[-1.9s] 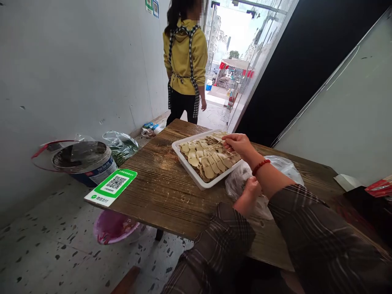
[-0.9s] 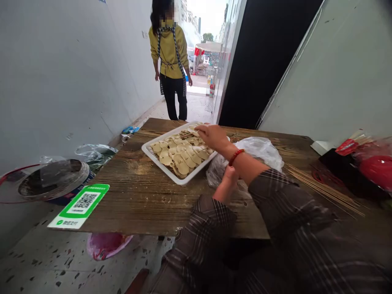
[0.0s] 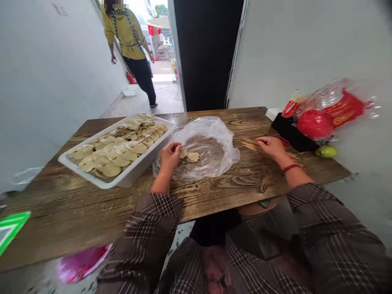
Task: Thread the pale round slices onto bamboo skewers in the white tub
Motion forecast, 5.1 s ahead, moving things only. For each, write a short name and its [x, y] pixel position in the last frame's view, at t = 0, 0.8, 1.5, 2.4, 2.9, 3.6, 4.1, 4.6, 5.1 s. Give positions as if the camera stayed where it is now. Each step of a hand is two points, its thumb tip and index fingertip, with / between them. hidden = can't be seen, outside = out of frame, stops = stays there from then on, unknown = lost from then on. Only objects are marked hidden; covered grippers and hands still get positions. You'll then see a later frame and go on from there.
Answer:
thin bamboo skewer: hidden hidden [259, 142] [206, 168] [203, 161] stops
pale round slice: [183, 153] [183, 156] [184, 152] [184, 151] [183, 146] [185, 148] [188, 148] stops
left hand: [182, 146]/[183, 146] [179, 157]/[180, 155] [182, 150]/[180, 150] [186, 151]/[183, 149] [184, 145]/[180, 146] [187, 145]/[183, 147] [191, 147]/[187, 147] [187, 146]/[184, 147] [190, 147]/[186, 148]

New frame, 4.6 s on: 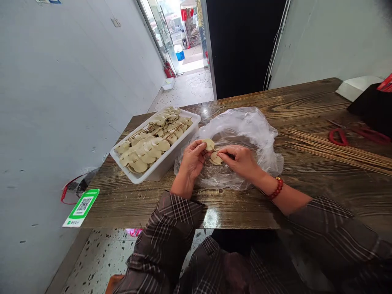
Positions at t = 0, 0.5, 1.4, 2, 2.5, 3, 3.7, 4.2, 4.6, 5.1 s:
thin bamboo skewer: [228, 161] [228, 160] [230, 157] [222, 156] [229, 142] [229, 140] [230, 142] [230, 142] [223, 151] [221, 156]
pale round slice: [209, 145] [212, 144] [216, 146] [208, 144] [225, 137] [225, 136] [226, 137] [226, 137] [218, 149] [216, 153]
pale round slice: hidden hidden hidden hidden hidden [218, 155] [209, 148] [208, 148] [199, 142] [196, 141]
left hand: [209, 143]/[206, 143] [213, 145]/[209, 144] [217, 146]/[217, 147] [208, 140]/[208, 146] [215, 143]/[216, 145] [220, 164]/[222, 159] [211, 147]/[210, 142] [204, 150]/[209, 143] [201, 142]/[197, 140] [198, 139]/[194, 141]
right hand: [219, 154]/[216, 158] [220, 153]/[216, 156] [220, 151]/[218, 154] [220, 154]/[218, 158] [229, 143]/[228, 147] [231, 142]/[230, 147] [230, 143]/[229, 147] [229, 143]/[229, 147] [224, 153]/[223, 156] [223, 157]/[222, 160]

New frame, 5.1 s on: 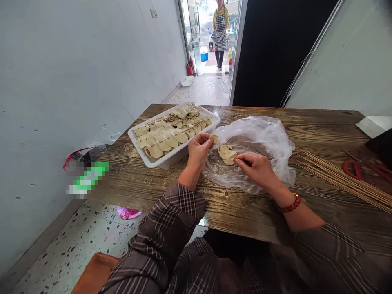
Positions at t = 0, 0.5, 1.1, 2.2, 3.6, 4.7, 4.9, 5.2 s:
thin bamboo skewer: [235, 158] [235, 156] [235, 158] [236, 157] [234, 156] [246, 147] [251, 146] [251, 146]
pale round slice: [230, 155] [231, 154] [231, 155] [232, 154] [230, 151] [244, 142] [249, 141] [248, 141]
pale round slice: [214, 139] [214, 139] [215, 141] [220, 141] [227, 147] [239, 135] [243, 133] [242, 134]
left hand: [217, 137]/[212, 138] [217, 138]/[213, 139] [217, 139]/[212, 138] [220, 138]/[220, 139] [225, 139]/[227, 141] [225, 140]/[226, 142] [227, 154]/[228, 154] [230, 164]/[229, 162]
right hand: [236, 160]/[234, 163] [235, 159]/[233, 164] [236, 160]/[233, 164] [237, 159]/[234, 161] [235, 158]/[232, 161] [249, 151]/[245, 153] [253, 149]/[249, 151] [253, 150]/[248, 151]

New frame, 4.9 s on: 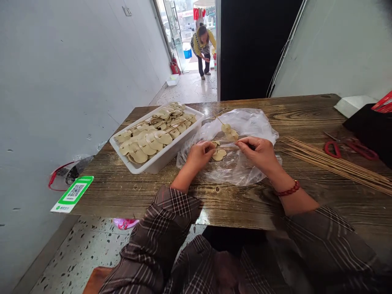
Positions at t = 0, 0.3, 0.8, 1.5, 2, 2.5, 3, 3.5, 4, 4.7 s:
thin bamboo skewer: [236, 140] [235, 141] [234, 142] [234, 153] [235, 156] [235, 155] stops
pale round slice: [233, 136] [232, 136] [231, 137] [230, 151] [231, 154] [231, 153] [230, 154] [229, 153] stops
pale round slice: [227, 129] [226, 130] [224, 131] [221, 146] [222, 149] [222, 149] [221, 148] [220, 148] [221, 147] [220, 144]
pale round slice: hidden [214, 146] [209, 141] [204, 140] [201, 138] [202, 138] [202, 138] [201, 138] [203, 139] [210, 139]
left hand: [215, 151]/[216, 151] [219, 160]/[218, 158] [208, 137]/[207, 142] [204, 137]/[201, 139] [201, 137]/[199, 137] [204, 137]/[200, 138] [202, 137]/[200, 138] [200, 137]/[198, 138] [203, 138]/[200, 138] [209, 138]/[208, 139]
right hand: [238, 144]/[235, 146] [237, 144]/[233, 146] [236, 145]/[233, 148] [238, 157]/[234, 159] [240, 159]/[236, 160] [240, 158]/[235, 161] [239, 158]/[234, 160] [239, 158]/[234, 160] [238, 158]/[234, 159] [235, 157]/[231, 159]

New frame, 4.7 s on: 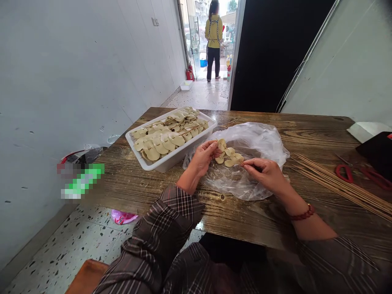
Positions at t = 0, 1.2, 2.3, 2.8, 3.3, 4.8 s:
thin bamboo skewer: [242, 163] [247, 157] [248, 156] [247, 159] [249, 159] [250, 155]
pale round slice: [238, 159] [244, 153] [245, 152] [243, 155] [245, 155] [247, 151]
pale round slice: [230, 152] [239, 146] [240, 145] [237, 149] [239, 148] [241, 145]
pale round slice: [222, 145] [233, 140] [233, 139] [230, 143] [233, 143] [235, 139]
pale oblong slice: [219, 158] [219, 158] [222, 150] [218, 144] [216, 144] hidden
left hand: [221, 144]/[219, 145] [221, 145]/[222, 148] [219, 147]/[218, 148] [215, 143]/[213, 144] [218, 144]/[212, 144] [233, 164]/[235, 161]
right hand: [244, 167]/[239, 168] [250, 161]/[245, 161] [251, 160]/[246, 161] [250, 163]/[246, 164] [253, 163]/[248, 163] [253, 159]/[248, 161]

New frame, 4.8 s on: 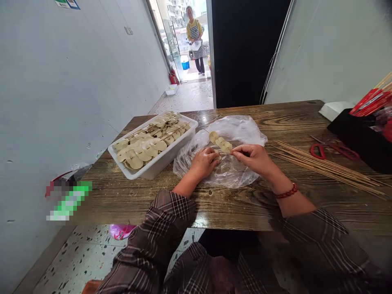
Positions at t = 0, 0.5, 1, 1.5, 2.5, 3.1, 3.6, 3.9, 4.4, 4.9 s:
thin bamboo skewer: [230, 150] [229, 151] [230, 151] [227, 161] stops
pale round slice: [226, 147] [225, 148] [226, 149] [224, 158] stops
pale round slice: [220, 142] [219, 143] [220, 144] [217, 154] stops
pale round slice: [214, 137] [213, 138] [213, 140] [209, 150] stops
left hand: [218, 161]/[220, 158] [216, 160]/[219, 157] [203, 146]/[201, 146] [198, 142]/[193, 144] [198, 144]/[193, 144] [200, 143]/[196, 146] [200, 144]/[195, 145] [198, 143]/[194, 144] stops
right hand: [232, 154]/[229, 156] [232, 154]/[229, 156] [233, 156]/[230, 157] [232, 163]/[230, 165] stops

